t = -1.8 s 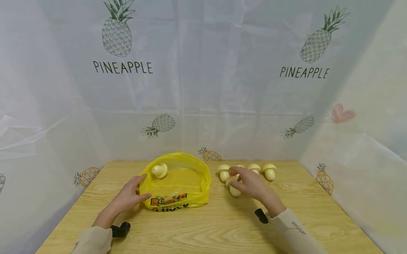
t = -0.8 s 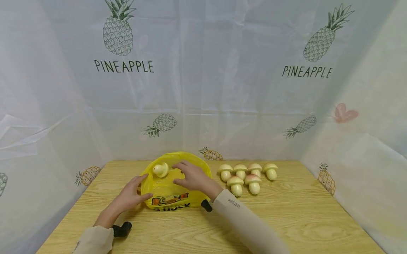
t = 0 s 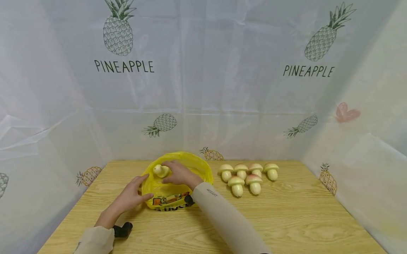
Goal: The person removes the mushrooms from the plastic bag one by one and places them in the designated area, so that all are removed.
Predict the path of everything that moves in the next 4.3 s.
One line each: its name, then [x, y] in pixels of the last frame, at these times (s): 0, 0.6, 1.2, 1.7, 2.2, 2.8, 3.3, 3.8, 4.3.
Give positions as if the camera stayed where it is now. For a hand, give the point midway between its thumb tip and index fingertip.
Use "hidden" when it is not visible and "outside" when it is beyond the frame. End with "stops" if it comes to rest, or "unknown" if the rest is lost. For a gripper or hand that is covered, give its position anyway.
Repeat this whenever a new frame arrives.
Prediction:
cream toy mushroom: [162, 171] [161, 171] [160, 171] [160, 172] [160, 172] [161, 174] [162, 175] [166, 176] [169, 177]

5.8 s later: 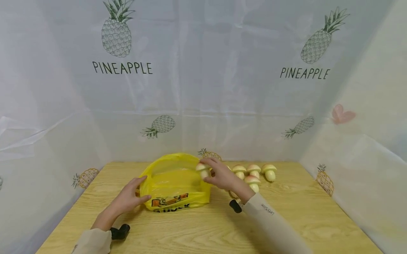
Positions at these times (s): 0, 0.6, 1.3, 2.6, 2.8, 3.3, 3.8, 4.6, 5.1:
cream toy mushroom: [203, 170] [228, 172] [254, 171] [267, 181] [267, 182] [268, 183] stops
right hand: [201, 172] [227, 174] [255, 173] [270, 182] [271, 183] [270, 185] [269, 185] [269, 184] [272, 180]

